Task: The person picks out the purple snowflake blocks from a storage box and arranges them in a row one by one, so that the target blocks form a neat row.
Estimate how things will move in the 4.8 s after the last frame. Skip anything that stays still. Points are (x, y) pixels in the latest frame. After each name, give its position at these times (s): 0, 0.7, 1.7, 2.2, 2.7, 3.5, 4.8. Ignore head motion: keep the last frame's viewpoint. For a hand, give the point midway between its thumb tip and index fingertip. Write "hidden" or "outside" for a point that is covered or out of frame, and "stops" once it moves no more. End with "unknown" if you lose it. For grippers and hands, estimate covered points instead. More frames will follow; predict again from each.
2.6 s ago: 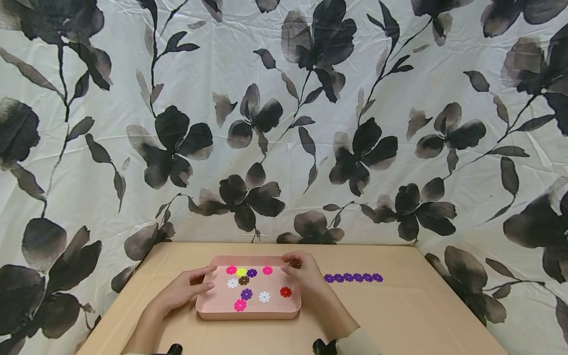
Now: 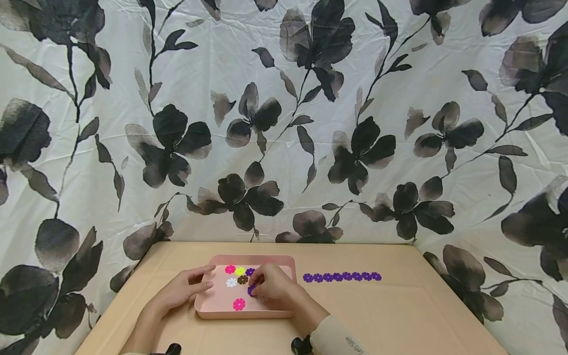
purple snowflake block: (252, 291) (286, 267) (343, 252) (370, 257) (383, 266) (386, 274) (386, 276)
right hand: (248, 293) (283, 267) (345, 252) (372, 258) (385, 269) (388, 275) (388, 260)

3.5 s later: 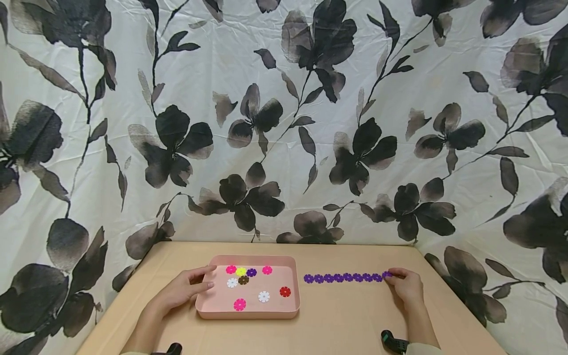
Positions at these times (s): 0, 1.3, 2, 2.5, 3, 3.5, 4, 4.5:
right hand: (389, 277) (389, 261) (317, 251) (292, 254) (272, 261) (256, 267) (252, 270) (248, 277)

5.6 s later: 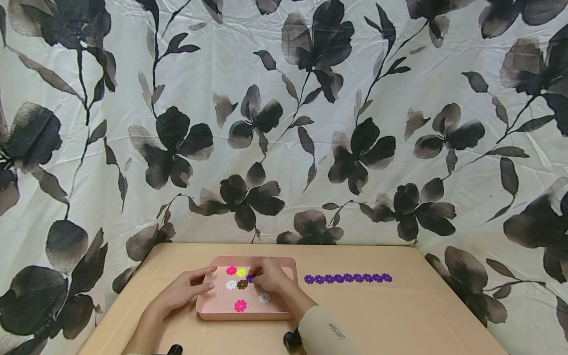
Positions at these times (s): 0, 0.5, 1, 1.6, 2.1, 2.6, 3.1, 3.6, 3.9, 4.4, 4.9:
purple snowflake block: (251, 279) (255, 280) (269, 271) (287, 267) (306, 262) (337, 254) (360, 252) (379, 257) (388, 264) (395, 269) (395, 272)
right hand: (248, 281) (251, 282) (268, 272) (287, 268) (307, 262) (339, 255) (363, 253) (382, 259) (392, 267) (399, 272) (399, 274)

